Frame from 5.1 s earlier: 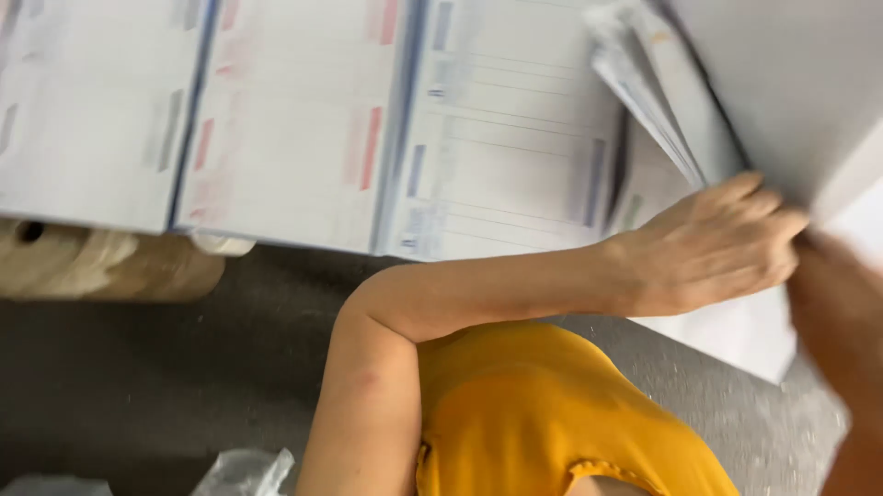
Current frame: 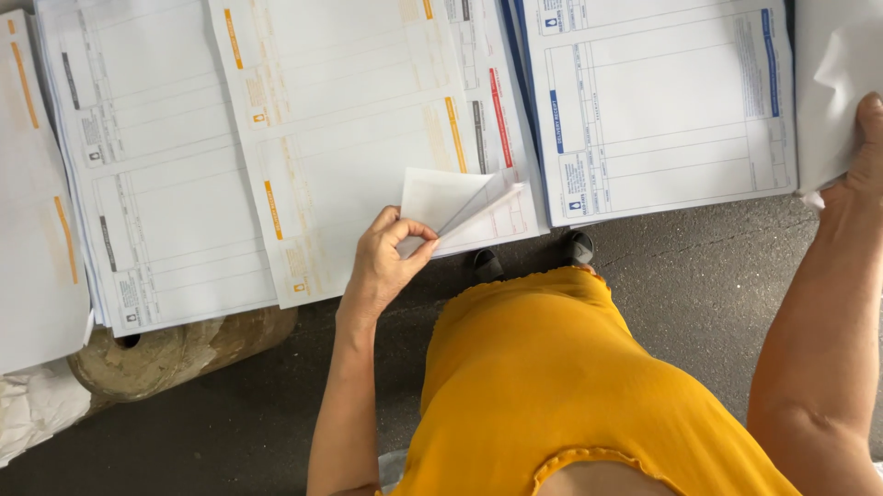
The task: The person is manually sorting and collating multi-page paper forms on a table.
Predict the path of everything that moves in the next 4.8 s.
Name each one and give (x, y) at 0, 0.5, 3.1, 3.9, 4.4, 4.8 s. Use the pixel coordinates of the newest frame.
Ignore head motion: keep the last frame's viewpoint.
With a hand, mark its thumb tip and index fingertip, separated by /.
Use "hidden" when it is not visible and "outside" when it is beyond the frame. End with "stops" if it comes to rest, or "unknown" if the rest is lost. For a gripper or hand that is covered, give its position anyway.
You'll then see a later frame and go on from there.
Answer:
thick stack of collated forms: (839, 83) outside outside (865, 76) outside outside
form set with orange-printed top sheet: (352, 124) (388, 121) (707, 78) hidden hidden hidden
left hand: (436, 245)/(430, 240) (447, 238)/(436, 235) (796, 218)/(799, 212) outside/(870, 156) outside outside
right hand: (873, 95)/(859, 96) outside outside outside outside unknown

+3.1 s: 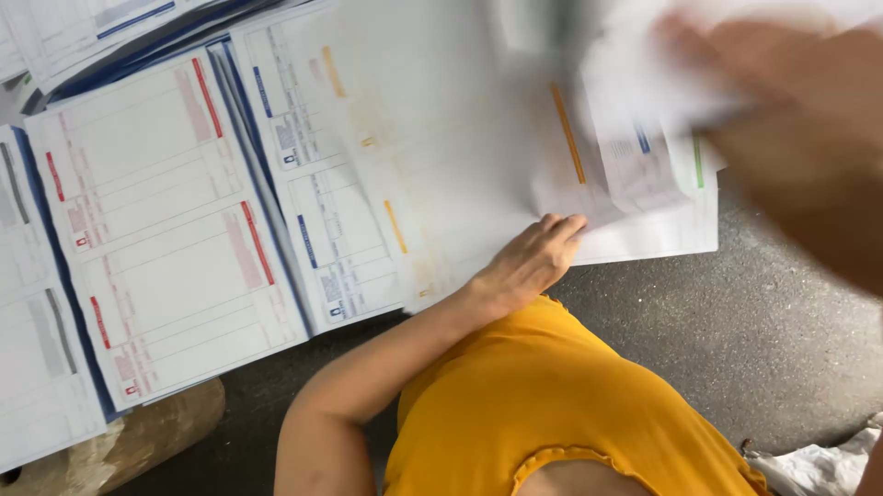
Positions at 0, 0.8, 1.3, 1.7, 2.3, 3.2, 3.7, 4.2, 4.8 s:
thick stack of collated forms: (648, 62) (539, 133) (445, 28) (481, 74) (513, 115) (528, 97) (543, 60) (563, 70) (691, 8)
left hand: (556, 247)/(560, 240) (584, 194)/(571, 194) (527, 101)/(517, 67) (273, 85)/(239, 67) (349, 106)/(336, 70) (320, 151)/(217, 70) (330, 149)/(286, 108) (318, 140)/(249, 95) (650, 214)/(658, 168)
right hand: (740, 188)/(714, 120) (608, 140)/(583, 120) (616, 31)/(595, 15) unknown

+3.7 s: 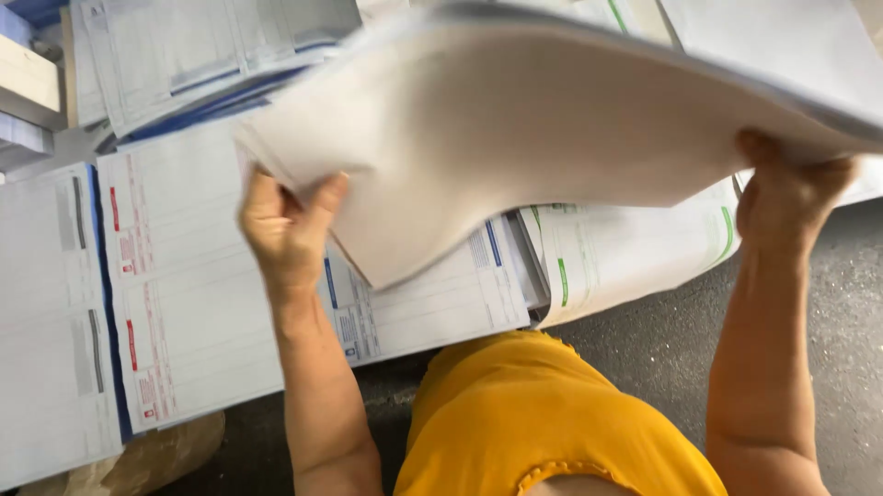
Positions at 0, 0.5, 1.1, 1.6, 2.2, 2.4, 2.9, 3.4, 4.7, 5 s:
thick stack of collated forms: (538, 131) (557, 140) (690, 82) (771, 82) (737, 104) hidden hidden hidden hidden hidden
left hand: (342, 190)/(306, 153) (331, 182)/(274, 140) (649, 269)/(657, 225) (575, 185)/(577, 153) (448, 210)/(458, 195) (289, 281)/(294, 266) outside/(34, 490) outside outside outside
right hand: (746, 152)/(776, 136) (698, 171)/(713, 154) (809, 106)/(825, 90) (851, 156)/(880, 140) (583, 110)/(591, 115) (387, 141)/(392, 155) outside outside outside outside

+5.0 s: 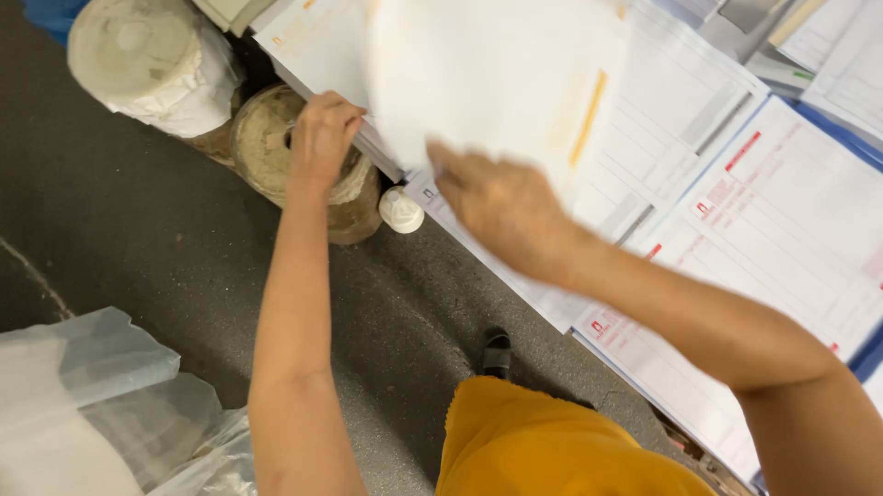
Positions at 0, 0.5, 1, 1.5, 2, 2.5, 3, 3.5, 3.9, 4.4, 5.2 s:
form set with orange-printed top sheet: (497, 76) (656, 163) (697, 167) (789, 288) (804, 303) (763, 304) outside outside outside outside outside
form set with orange-printed top sheet: (324, 41) (423, 64) (474, 50) (708, 164) (692, 172) (711, 178) outside outside outside outside outside
left hand: (358, 120)/(358, 113) (367, 129)/(367, 122) (403, 82)/(391, 36) (527, 282)/(539, 277) (523, 254)/(517, 247) (516, 196)/(514, 183) (681, 407)/(721, 396) (636, 349)/(625, 344) (686, 347)/(708, 330) (851, 457)/outside outside
right hand: (466, 181)/(447, 167) (533, 263)/(533, 258) (795, 230)/(828, 172) (695, 424)/(713, 415) (697, 418)/(713, 424) (797, 411)/(805, 389) outside outside outside outside outside

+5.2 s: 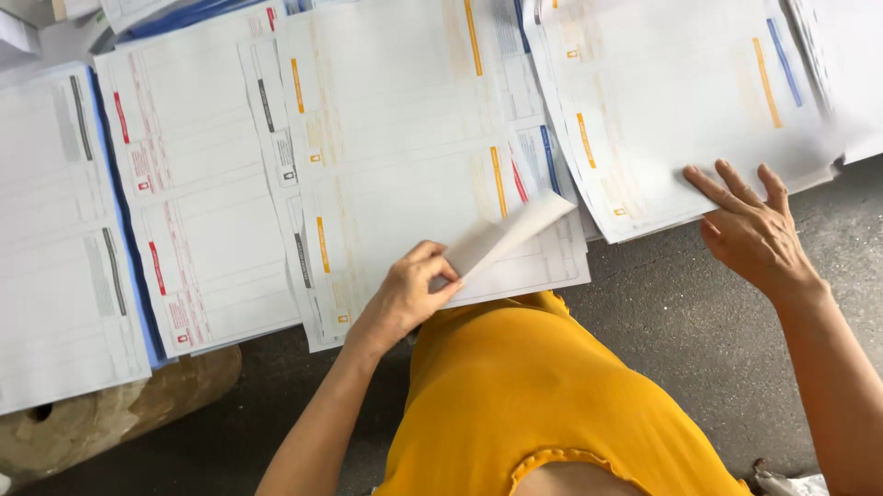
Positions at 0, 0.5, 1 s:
form set with orange-printed top sheet: (676, 90) (700, 92) hidden
form set with orange-printed top sheet: (400, 165) (387, 124) (572, 106)
left hand: (461, 282)/(452, 281) (422, 220)/(433, 189) (632, 220)/(635, 217)
right hand: (708, 218)/(714, 229) (747, 175)/(760, 163) unknown

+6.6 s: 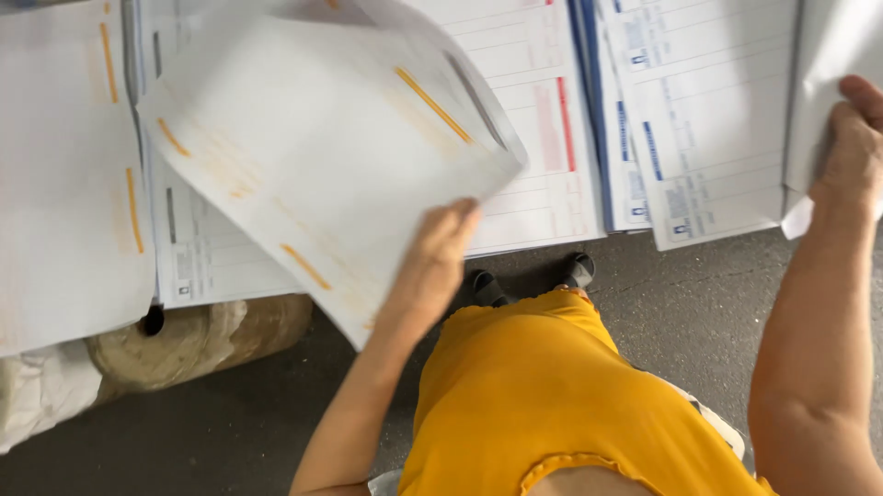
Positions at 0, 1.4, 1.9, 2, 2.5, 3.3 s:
form set with orange-printed top sheet: (835, 90) outside outside outside outside outside
form set with orange-printed top sheet: (331, 152) (657, 94) (687, 105) (681, 100) (668, 109) (663, 102)
left hand: (453, 235)/(470, 207) (737, 234)/(763, 207) (758, 237)/(724, 232) (753, 228)/(713, 232) (733, 269)/(731, 236) (721, 231)/(694, 236)
right hand: (848, 113)/(856, 86) outside outside outside outside outside

